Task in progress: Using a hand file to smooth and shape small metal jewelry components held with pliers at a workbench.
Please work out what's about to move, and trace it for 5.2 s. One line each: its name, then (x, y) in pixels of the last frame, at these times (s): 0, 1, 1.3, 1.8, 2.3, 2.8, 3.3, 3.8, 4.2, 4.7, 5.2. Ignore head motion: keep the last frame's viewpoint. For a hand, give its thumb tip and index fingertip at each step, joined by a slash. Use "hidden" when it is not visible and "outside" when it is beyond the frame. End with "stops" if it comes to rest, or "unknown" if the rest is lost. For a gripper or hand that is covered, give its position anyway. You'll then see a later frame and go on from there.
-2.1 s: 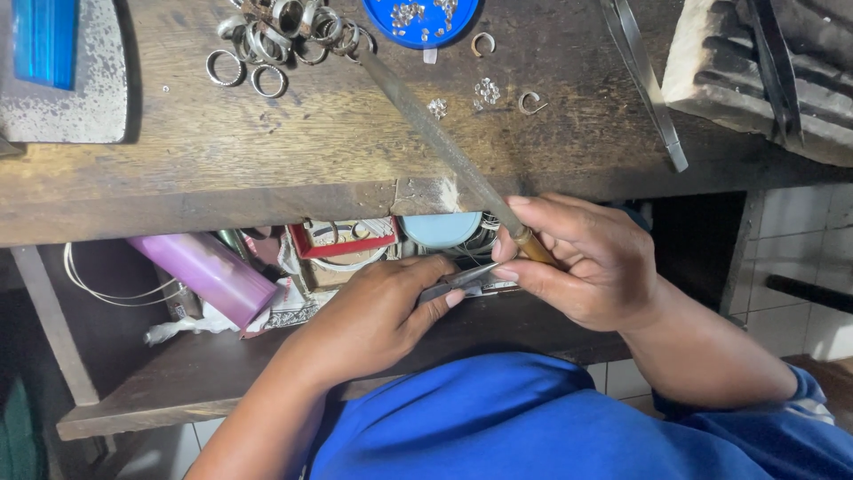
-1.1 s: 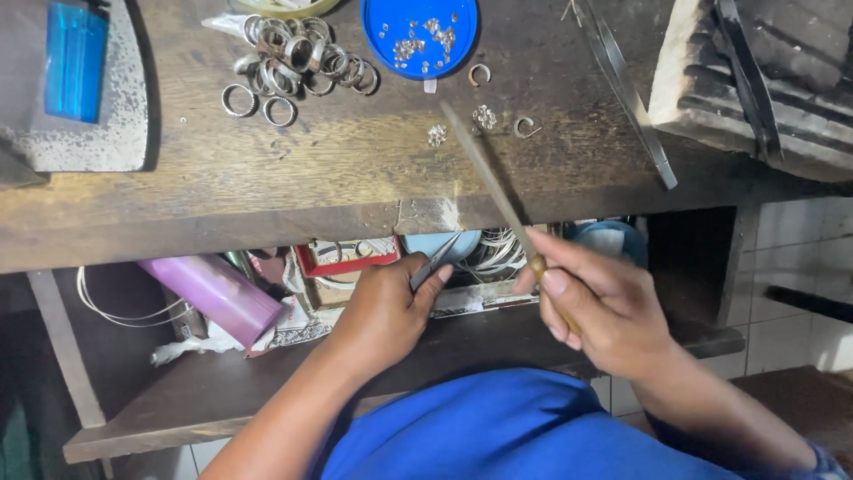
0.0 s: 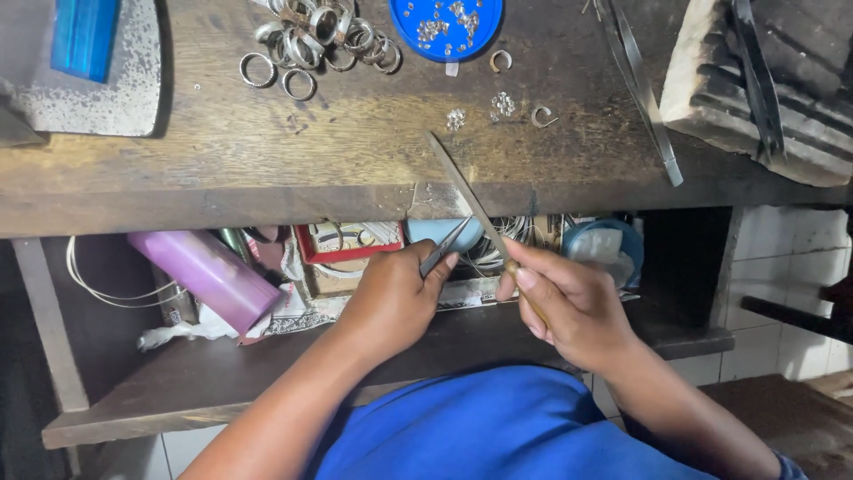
metal hand file with wooden handle: (485, 224) (482, 217) (507, 260) (518, 262) (513, 253) (508, 251) (514, 160) (459, 205) (454, 210) stops
needle-nose pliers: (439, 252) (440, 253) (439, 251) (440, 250) (441, 249) (440, 249) (446, 260) (462, 287) stops
left hand: (447, 254)/(435, 288) (446, 253)/(437, 287) (445, 254)/(435, 289) (450, 255)/(431, 288) (447, 253)/(436, 290) (448, 253)/(435, 290) (459, 263)/(437, 299) (475, 297)/(451, 307) (480, 296)/(460, 297) (476, 295)/(463, 290) (473, 297)/(461, 285)
right hand: (525, 274)/(505, 243) (519, 268)/(499, 234) (537, 303)/(520, 272) (555, 306)/(535, 270) (548, 298)/(523, 267) (542, 299)/(519, 268) (558, 237)/(542, 187) (518, 273)/(517, 215) stops

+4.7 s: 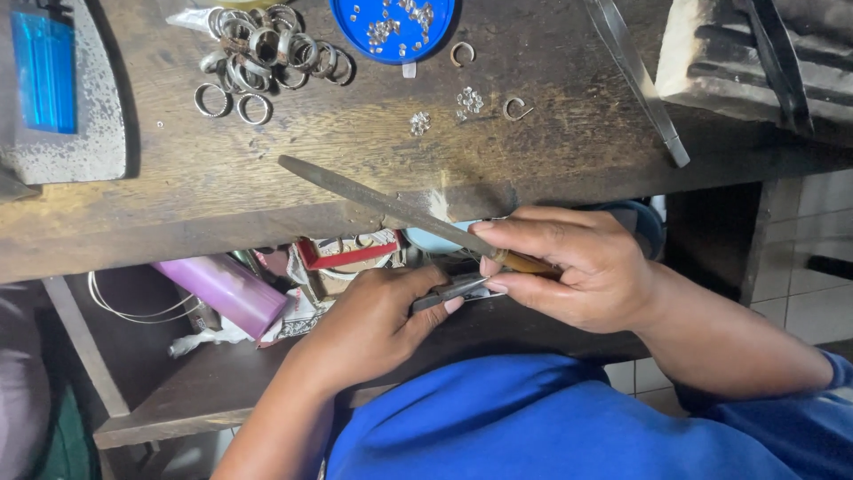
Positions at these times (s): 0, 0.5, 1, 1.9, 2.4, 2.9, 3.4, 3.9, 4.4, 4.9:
metal hand file with wooden handle: (418, 219) (418, 220) (453, 160) (487, 255) (485, 250) (486, 249) (484, 243) (474, 239) (478, 142) (432, 177)
needle-nose pliers: (445, 292) (448, 291) (421, 259) (430, 256) (429, 255) (431, 255) (432, 255) (430, 256) (434, 260) (445, 274)
left hand: (457, 304)/(448, 297) (456, 305)/(448, 291) (436, 267)/(416, 284) (431, 256)/(426, 278) (431, 256)/(426, 279) (438, 261)/(419, 281) (439, 259)/(422, 280) (434, 260)/(426, 282) (430, 273)/(420, 278) (426, 292)/(426, 278)
right hand: (492, 279)/(480, 229) (489, 281)/(478, 228) (503, 254)/(501, 190) (527, 301)/(499, 269) (521, 299)/(497, 266) (522, 307)/(502, 264) (524, 302)/(503, 262) (515, 295)/(492, 260) (533, 237)/(517, 185) (489, 275)/(482, 205)

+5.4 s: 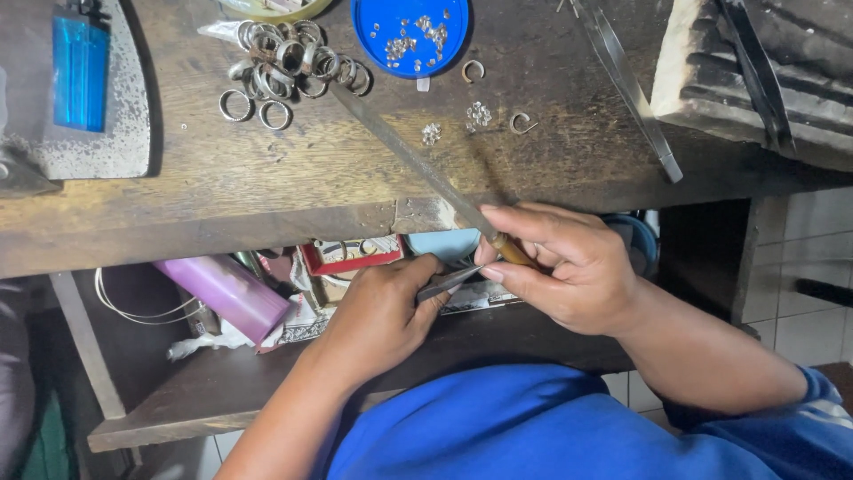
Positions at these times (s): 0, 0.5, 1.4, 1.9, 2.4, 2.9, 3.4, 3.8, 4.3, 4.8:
metal hand file with wooden handle: (437, 181) (441, 176) (524, 270) (508, 261) (508, 265) (472, 163) (444, 193) (443, 184) (437, 183) (501, 238)
needle-nose pliers: (445, 281) (447, 279) (432, 261) (433, 260) (433, 263) (437, 271) (445, 288) (443, 286) (443, 284) (430, 263)
left hand: (445, 291)/(434, 288) (451, 287)/(443, 283) (433, 269)/(422, 268) (429, 261)/(424, 277) (430, 265)/(426, 277) (428, 288)/(421, 285) (438, 299)/(435, 294) (443, 297)/(437, 288) (441, 296)/(442, 274) (439, 273)/(427, 284)
right hand: (489, 272)/(489, 211) (489, 269)/(491, 206) (562, 315)/(538, 276) (551, 296)/(525, 269) (550, 305)/(526, 272) (509, 268)/(521, 205) (486, 272)/(501, 228) (486, 271)/(500, 221) (483, 268)/(495, 221) (534, 300)/(521, 248)

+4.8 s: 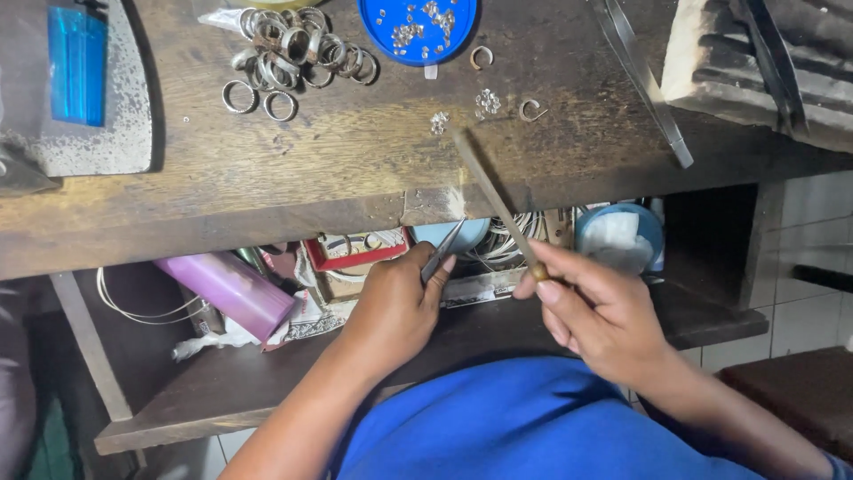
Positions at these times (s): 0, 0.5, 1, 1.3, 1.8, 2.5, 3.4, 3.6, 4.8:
metal hand file with wooden handle: (512, 227) (480, 228) (470, 218) (496, 253) (514, 270) (465, 195) (469, 136) (450, 150) (438, 160)
left hand: (448, 264)/(435, 276) (452, 251)/(450, 278) (455, 254)/(451, 290) (454, 254)/(451, 289) (461, 263)/(449, 294) (461, 265)/(452, 288) (458, 271)/(433, 274) (454, 271)/(429, 279) (435, 276)/(422, 272)
right hand: (547, 289)/(532, 237) (516, 282)/(492, 250) (511, 277)/(489, 243) (531, 297)/(510, 266) (550, 320)/(530, 278) (524, 256)/(503, 215) (521, 233)/(526, 154) (511, 239)/(512, 166) (505, 239)/(508, 170)

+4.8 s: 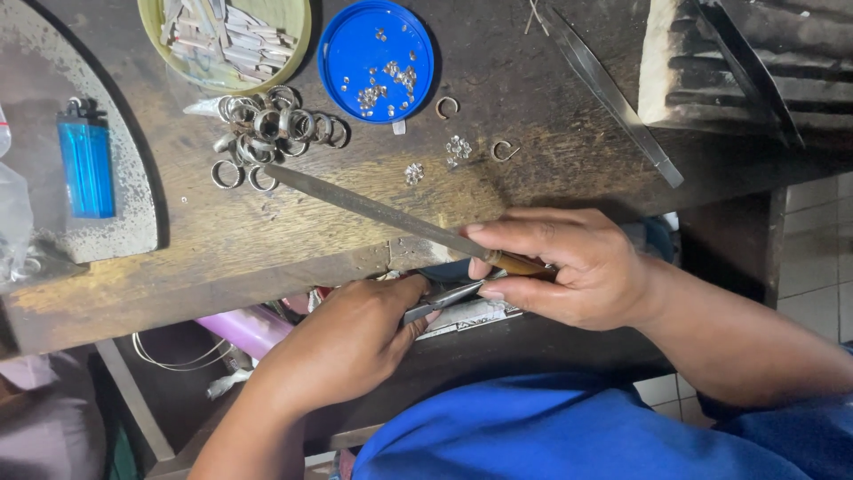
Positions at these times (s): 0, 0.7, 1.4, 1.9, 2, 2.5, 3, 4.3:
metal hand file with wooden handle: (408, 223) (406, 222) (402, 220) (411, 216) (409, 222) (408, 237) (404, 238) (490, 184)
needle-nose pliers: (437, 301) (438, 302) (440, 300) (438, 306) (441, 309) (444, 309) (443, 309) (425, 285)
left hand: (425, 321)/(415, 315) (426, 319)/(421, 308) (431, 317)/(415, 314) (449, 321)/(427, 332) (453, 321)/(431, 334) (453, 324)/(432, 326) (452, 324)/(432, 321) (440, 298)/(420, 323)
right hand: (483, 289)/(473, 229) (486, 287)/(476, 230) (485, 283)/(473, 229) (489, 293)/(477, 230) (488, 296)/(474, 236) (487, 297)/(472, 244) (485, 295)/(470, 245) (548, 287)/(538, 223)

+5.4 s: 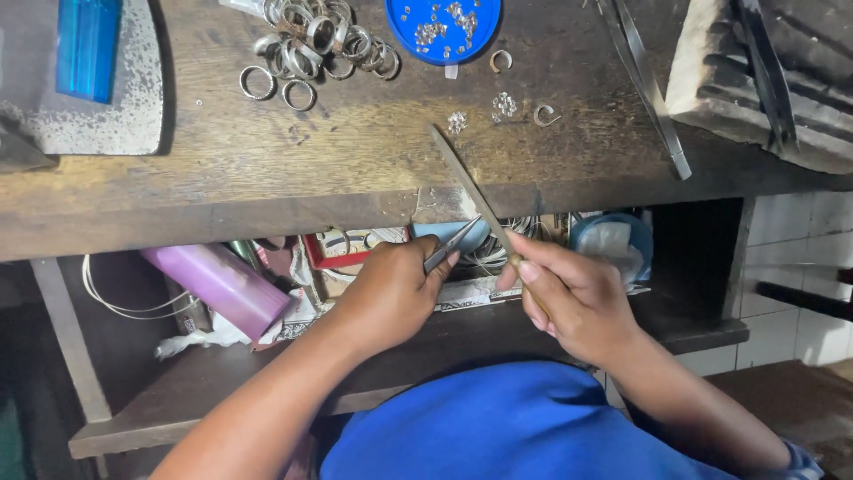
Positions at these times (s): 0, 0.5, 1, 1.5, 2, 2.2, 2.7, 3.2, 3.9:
metal hand file with wooden handle: (486, 213) (484, 211) (472, 198) (456, 188) (461, 183) (461, 183) (500, 158) (510, 264) (481, 217)
needle-nose pliers: (445, 249) (443, 250) (441, 249) (451, 280) (452, 281) (451, 282) (437, 257) stops
left hand: (449, 252)/(434, 282) (448, 252)/(434, 284) (453, 260)/(436, 283) (460, 294)/(434, 301) (463, 297)/(453, 285) (463, 298)/(452, 287) (449, 270)/(425, 286) (442, 259)/(427, 275) (441, 250)/(426, 280)
right hand: (528, 268)/(509, 236) (528, 269)/(509, 238) (532, 256)/(511, 218) (501, 275)/(507, 218) (499, 274)/(516, 218) (498, 274)/(518, 216) (522, 258)/(535, 197) (548, 307)/(523, 270) (521, 274)/(500, 242)

